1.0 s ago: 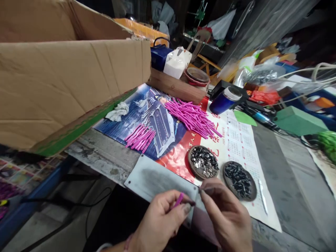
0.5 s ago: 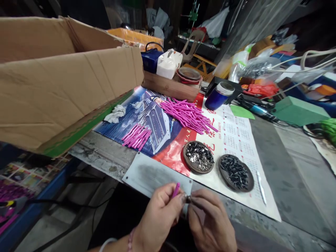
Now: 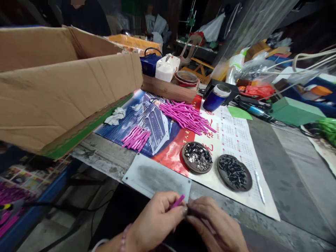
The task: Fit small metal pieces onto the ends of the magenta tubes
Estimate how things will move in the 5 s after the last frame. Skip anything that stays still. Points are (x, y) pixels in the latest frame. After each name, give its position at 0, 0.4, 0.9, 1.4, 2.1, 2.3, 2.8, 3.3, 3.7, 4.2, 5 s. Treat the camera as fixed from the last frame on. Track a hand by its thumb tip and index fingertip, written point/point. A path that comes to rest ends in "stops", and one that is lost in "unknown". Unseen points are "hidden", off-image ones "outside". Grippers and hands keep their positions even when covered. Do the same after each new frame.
magenta tube: (178, 202) (180, 200) (181, 213) (180, 214) (179, 212) (180, 212) (177, 210) (174, 207) (175, 208) (178, 211) (175, 207)
small metal piece: hidden hidden hidden hidden hidden hidden hidden hidden hidden (198, 171) (188, 173)
left hand: (189, 208)/(179, 217) (189, 201)/(182, 214) (179, 216)/(181, 224) (175, 212)/(178, 220) (173, 206)/(179, 210) (175, 208)/(178, 211) (178, 214)/(182, 210) (172, 207)/(179, 188) (173, 209)/(180, 192) (169, 211)/(178, 215) (171, 207)/(177, 209)
right hand: (192, 217)/(186, 212) (194, 212)/(187, 208) (191, 211)/(190, 217) (184, 213)/(181, 218) (184, 211)/(185, 221) (183, 208)/(186, 222) (181, 205)/(191, 221) (180, 202)/(189, 218) (178, 201)/(186, 217) (200, 175)/(198, 172) (190, 174)/(194, 179)

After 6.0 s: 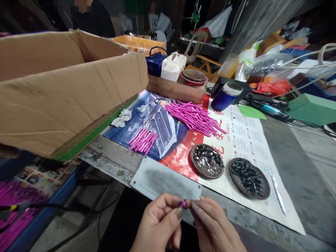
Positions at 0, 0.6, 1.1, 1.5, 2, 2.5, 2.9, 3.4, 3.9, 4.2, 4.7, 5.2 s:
magenta tube: (183, 204) (182, 202) (183, 206) (183, 205) (174, 205) (165, 205) (169, 206) (174, 207) (178, 208) (179, 211) (179, 216) (180, 223)
left hand: (182, 206)/(187, 210) (183, 205)/(184, 205) (178, 210)/(183, 214) (177, 212)/(181, 221) (179, 222)/(181, 234) (154, 206)/(163, 211) (176, 201)/(181, 209) (174, 195)/(183, 201) (177, 213)/(184, 209) (176, 218)/(186, 215) (175, 221)/(182, 221) (173, 228)/(181, 229)
right hand: (196, 214)/(187, 207) (187, 209)/(186, 205) (183, 210)/(184, 211) (186, 209)/(182, 208) (189, 214)/(181, 224) (223, 202)/(224, 201) (209, 221)/(205, 219) (188, 220)/(184, 222) (180, 210)/(177, 215) (180, 207)/(179, 224) (178, 212)/(180, 229) (195, 212)/(188, 217)

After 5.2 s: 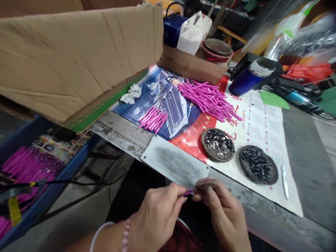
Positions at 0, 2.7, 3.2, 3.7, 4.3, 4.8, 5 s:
magenta tube: hidden hidden (207, 176) (196, 188) (187, 189) (188, 188) (185, 180)
left hand: (182, 197)/(189, 198) (227, 111)/(225, 110) (219, 174)/(204, 174) (189, 189)/(196, 193) (182, 191)/(185, 195) (185, 190)/(186, 194) (191, 180)/(194, 182)

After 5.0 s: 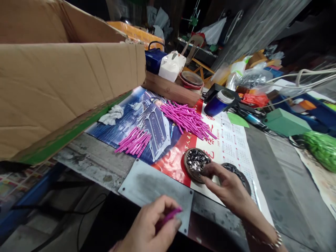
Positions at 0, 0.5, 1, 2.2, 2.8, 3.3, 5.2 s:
magenta tube: (170, 216) (183, 197) (181, 191) hidden (188, 216) (188, 212) (186, 213)
small metal piece: (201, 172) (193, 203) (190, 205) hidden (191, 216) (191, 212) hidden
left hand: (177, 216)/(179, 217) (195, 203)/(191, 206) (198, 196)/(188, 202) (179, 214)/(183, 221) (182, 214)/(181, 227) (181, 211)/(186, 215) (187, 213)/(187, 213)
right hand: (202, 174)/(204, 177) (198, 214)/(193, 206) (194, 206)/(191, 201) (194, 218)/(188, 222) (193, 213)/(192, 220) (193, 206)/(196, 221) (187, 220)/(185, 218)

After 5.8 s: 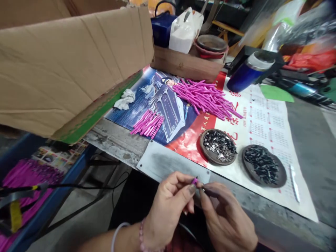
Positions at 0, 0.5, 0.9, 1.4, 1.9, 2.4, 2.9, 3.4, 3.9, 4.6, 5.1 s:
magenta tube: (195, 182) (198, 185) (196, 189) (199, 197) (203, 207) (198, 200) (195, 196) (193, 198) (194, 199) stops
left hand: (197, 184)/(197, 185) (196, 188)/(199, 190) (191, 193)/(197, 199) (192, 203)/(196, 217) (192, 210)/(199, 223) (188, 205)/(197, 213) (186, 202)/(195, 209) (186, 204)/(191, 215) (188, 208)/(192, 222) (185, 204)/(194, 209) (185, 205)/(195, 209)
right hand: (202, 190)/(202, 188) (199, 191)/(199, 188) (195, 190)/(196, 194) (199, 196)/(195, 198) (205, 210)/(192, 221) (195, 202)/(191, 213) (194, 198)/(192, 204) (193, 202)/(191, 208) (196, 203)/(191, 213) (191, 200)/(189, 211) (196, 200)/(192, 206)

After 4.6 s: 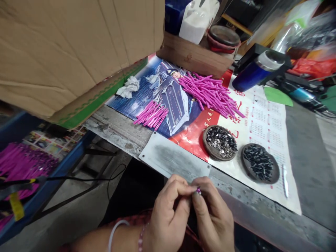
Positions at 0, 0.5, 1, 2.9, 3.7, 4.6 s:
magenta tube: (198, 190) (199, 189) (202, 194) (226, 205) (210, 196) (211, 200)
left hand: (188, 194)/(198, 198) (188, 195)/(198, 199) (190, 200)/(202, 206) (209, 206)/(206, 202) (199, 200)/(209, 209) (200, 204)/(206, 217)
right hand: (195, 190)/(192, 200) (199, 190)/(194, 196) (200, 199)/(197, 202) (262, 230)/(243, 218) (208, 200)/(204, 204) (211, 204)/(203, 208)

